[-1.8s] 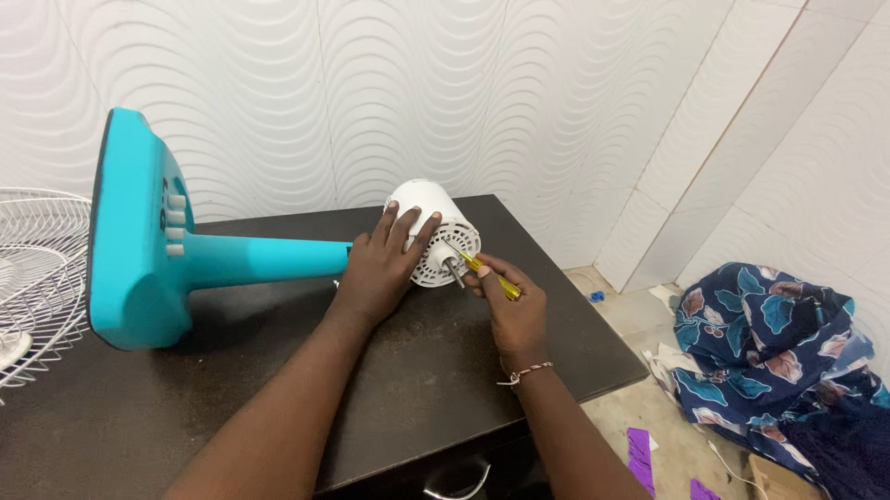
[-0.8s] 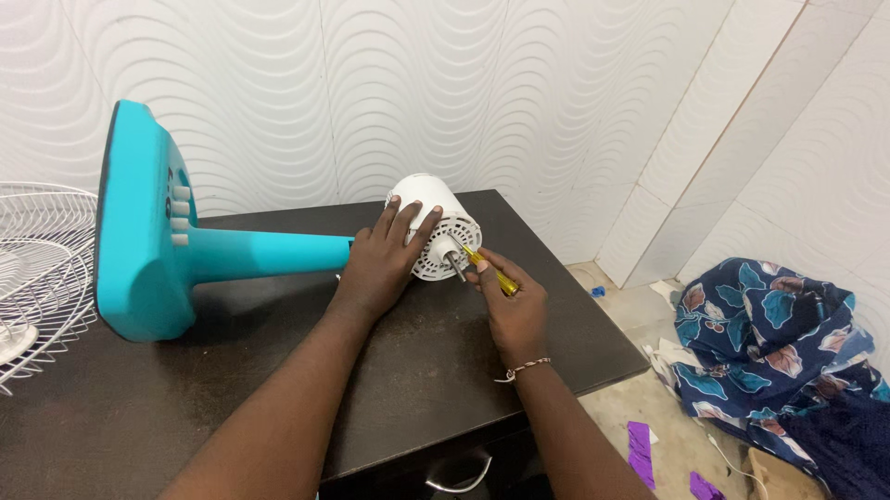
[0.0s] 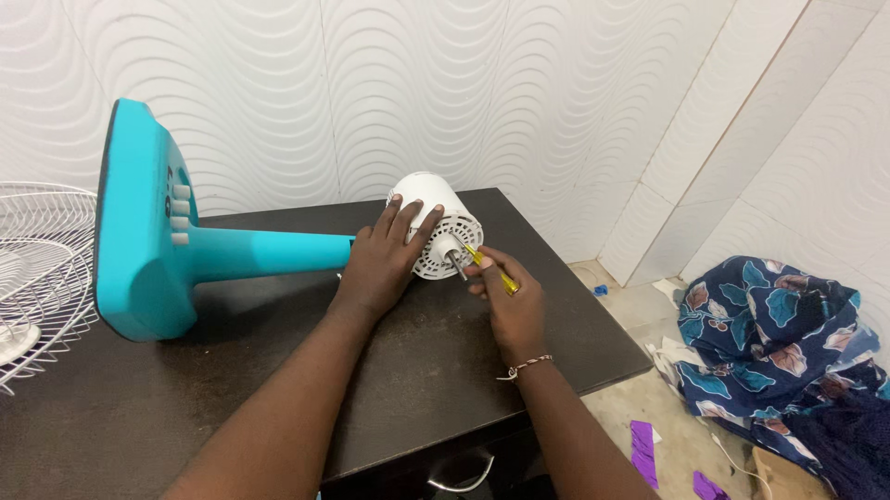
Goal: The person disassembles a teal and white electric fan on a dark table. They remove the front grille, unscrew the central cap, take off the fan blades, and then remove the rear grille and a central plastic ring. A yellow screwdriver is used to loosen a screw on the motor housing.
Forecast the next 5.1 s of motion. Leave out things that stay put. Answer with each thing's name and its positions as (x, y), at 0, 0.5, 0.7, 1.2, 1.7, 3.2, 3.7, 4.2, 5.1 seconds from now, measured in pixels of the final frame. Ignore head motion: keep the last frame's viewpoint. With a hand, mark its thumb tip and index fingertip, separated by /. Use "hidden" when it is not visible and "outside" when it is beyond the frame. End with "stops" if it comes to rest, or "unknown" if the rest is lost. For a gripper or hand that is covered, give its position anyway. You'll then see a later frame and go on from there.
yellow screwdriver: (481, 260) (481, 260) (480, 261) (473, 266) (472, 259) (480, 259) (477, 257) (465, 251) (472, 245)
left hand: (419, 257)/(440, 208) (415, 251)/(441, 206) (417, 252)/(440, 206) (416, 253)/(441, 207) (412, 245)/(441, 205) (437, 286)/(438, 208) (438, 275)/(435, 206) (432, 265)/(432, 206) (437, 250)/(428, 208)
right hand: (486, 260)/(479, 250) (494, 256)/(473, 278) (487, 259)/(474, 275) (472, 271)/(477, 276) (477, 278)/(483, 261) (479, 263)/(484, 254) (489, 252)/(468, 269) (475, 248)/(457, 265) (485, 236)/(477, 242)

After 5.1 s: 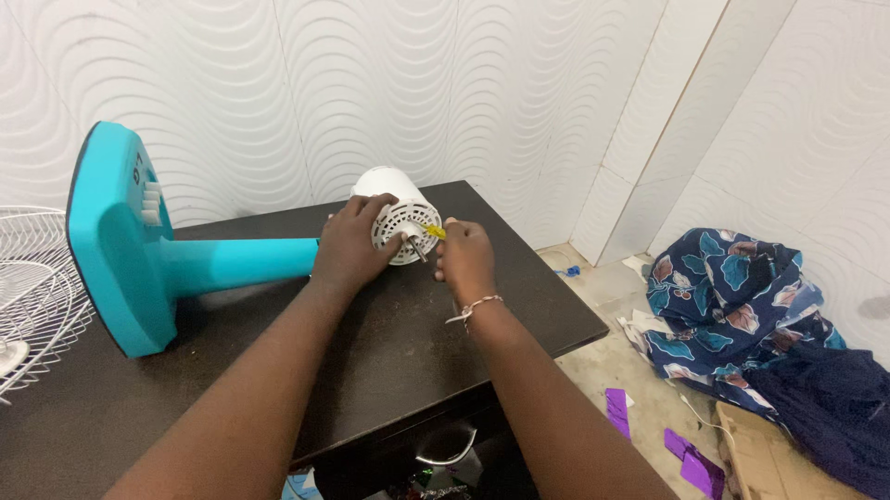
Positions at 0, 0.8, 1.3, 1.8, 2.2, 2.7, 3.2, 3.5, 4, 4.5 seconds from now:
left hand: (404, 240)/(392, 201) (388, 236)/(407, 195) (386, 235)/(407, 198) (387, 236)/(406, 196) (387, 238)/(408, 198) (387, 236)/(408, 196) stops
right hand: (448, 223)/(441, 230) (427, 237)/(428, 258) (431, 255)/(435, 238) (432, 243)/(419, 247) (415, 253)/(417, 240) (423, 248)/(426, 238) (417, 244)/(438, 233) (440, 246)/(439, 231) (429, 247)/(434, 233) (427, 242)/(434, 234)

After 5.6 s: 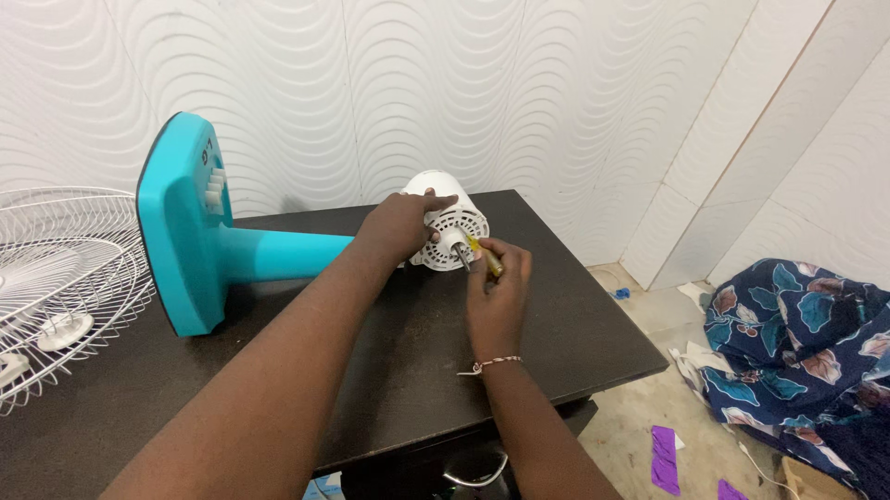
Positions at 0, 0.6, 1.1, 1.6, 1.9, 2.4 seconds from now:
right hand: (476, 256)/(484, 246) (478, 255)/(491, 241) (462, 260)/(462, 253) (477, 257)/(483, 247) (482, 260)/(487, 242) (465, 276)/(465, 262)

